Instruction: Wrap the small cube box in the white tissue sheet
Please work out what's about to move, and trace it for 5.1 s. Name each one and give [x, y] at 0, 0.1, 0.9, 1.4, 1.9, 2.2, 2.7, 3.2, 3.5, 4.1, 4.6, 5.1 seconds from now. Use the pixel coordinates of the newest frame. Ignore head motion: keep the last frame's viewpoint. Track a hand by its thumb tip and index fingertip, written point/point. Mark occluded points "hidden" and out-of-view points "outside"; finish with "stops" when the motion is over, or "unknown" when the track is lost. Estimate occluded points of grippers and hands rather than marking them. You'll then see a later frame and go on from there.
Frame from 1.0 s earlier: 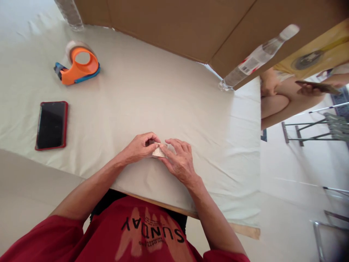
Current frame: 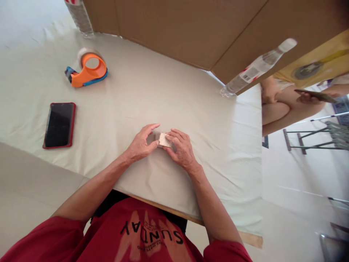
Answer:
left hand: [157, 142]/[161, 126] [158, 142]/[162, 126] [159, 142]/[163, 129] [158, 142]/[163, 127] [160, 144]/[162, 126] [160, 144]/[162, 127] [158, 143]/[159, 122] [159, 143]/[161, 124] [156, 139]/[156, 121] [161, 144]/[162, 125] stops
right hand: [164, 146]/[164, 137] [164, 146]/[164, 137] [164, 146]/[165, 136] [165, 148]/[177, 128] [162, 152]/[172, 127] [165, 148]/[173, 129] [164, 151]/[170, 130] [166, 147]/[170, 139] [180, 139]/[180, 135] [176, 140]/[175, 137] [170, 139]/[167, 135] [170, 132]/[168, 134]

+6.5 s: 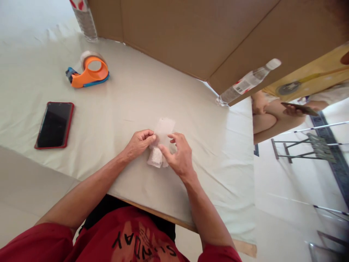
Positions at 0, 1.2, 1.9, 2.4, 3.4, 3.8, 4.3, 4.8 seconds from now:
small cube box: [156, 156] [164, 148] [165, 145] [165, 145] [165, 145] [165, 145] [206, 152] [165, 144]
white tissue sheet: [162, 141] [168, 132] [168, 134] [164, 141] [164, 134] [161, 138] stops
left hand: [159, 136]/[156, 140] [144, 133]/[143, 135] [151, 137]/[151, 123] [155, 149]/[160, 137] [158, 159]/[160, 135] [157, 151]/[158, 137] [156, 156]/[159, 136] [155, 157]/[159, 132]
right hand: [162, 144]/[168, 137] [187, 134]/[185, 136] [181, 140]/[175, 136] [172, 155]/[173, 145] [164, 153]/[159, 144] [173, 148]/[170, 139] [199, 153]/[206, 141] [164, 149]/[165, 134]

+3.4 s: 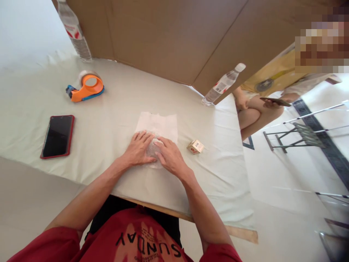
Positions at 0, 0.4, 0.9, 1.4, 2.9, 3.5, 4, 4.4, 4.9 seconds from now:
small cube box: [196, 147] [196, 147] [196, 145] [159, 142] [159, 142] [157, 144] stops
left hand: [155, 159]/[155, 136] [153, 151]/[153, 138] [152, 155]/[153, 137] [152, 156]/[153, 134] [152, 149]/[151, 145] [153, 145]/[150, 147] [152, 145]/[148, 147] [153, 144]/[149, 146] [153, 143]/[153, 137]
right hand: [159, 151]/[154, 143] [167, 146]/[163, 139] [191, 148]/[196, 137] [159, 149]/[158, 134] [167, 147]/[165, 149] [159, 151]/[158, 140] [160, 148]/[162, 151] [160, 146]/[162, 148] [164, 146]/[163, 144]

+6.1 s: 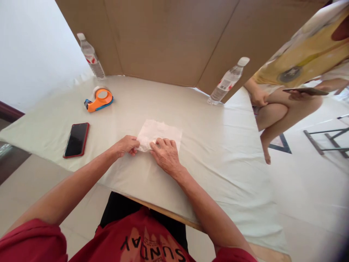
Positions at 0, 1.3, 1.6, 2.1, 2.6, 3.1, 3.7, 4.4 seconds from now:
small cube box: [154, 144] [153, 145] [155, 145] [158, 149] [159, 148] [161, 150] [162, 152] hidden
white tissue sheet: [159, 136] [163, 134] [160, 135] [165, 137] [167, 140] [166, 140] [164, 138] [160, 134]
left hand: [140, 147]/[141, 146] [150, 143]/[148, 142] [152, 142]/[151, 143] [153, 147]/[158, 148] [154, 149]/[160, 148] [156, 149]/[159, 149] [155, 151]/[160, 152] [156, 148]/[155, 146]
right hand: [152, 150]/[152, 145] [152, 150]/[150, 144] [152, 152]/[153, 145] [161, 149]/[158, 151] [180, 153]/[185, 146] [170, 149]/[182, 139] [164, 144]/[174, 133] [159, 155]/[158, 136]

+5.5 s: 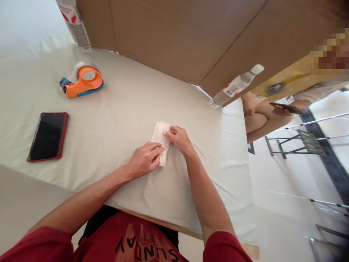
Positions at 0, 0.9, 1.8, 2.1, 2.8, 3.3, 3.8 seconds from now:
small cube box: hidden [159, 151] [157, 160] [159, 156] stops
white tissue sheet: [161, 142] [160, 151] [157, 159] [159, 153] stops
left hand: [157, 154]/[165, 151] [156, 153]/[157, 138] [155, 161]/[157, 153] [156, 152]/[153, 151] [160, 157]/[162, 144] [159, 159]/[163, 145] [160, 156]/[162, 145]
right hand: [164, 133]/[167, 132] [163, 149]/[160, 149] [159, 168]/[155, 158] [156, 163]/[158, 146] [167, 153]/[166, 143] [165, 159]/[160, 151] [164, 158]/[164, 142]

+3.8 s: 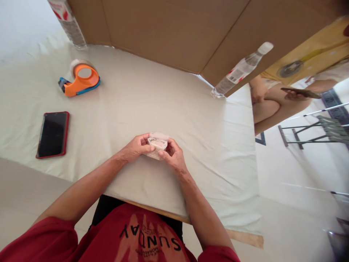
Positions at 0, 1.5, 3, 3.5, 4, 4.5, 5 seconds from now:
left hand: [157, 149]/[160, 139] [157, 147]/[159, 135] [155, 147]/[157, 146] [155, 147]/[156, 146] [155, 145]/[155, 141] [155, 144]/[155, 132] [156, 145]/[157, 133]
right hand: [162, 151]/[163, 136] [160, 141]/[158, 145] [153, 157]/[156, 144] [153, 157]/[157, 144] [154, 155]/[157, 144] [163, 149]/[169, 133] [172, 140]/[169, 137]

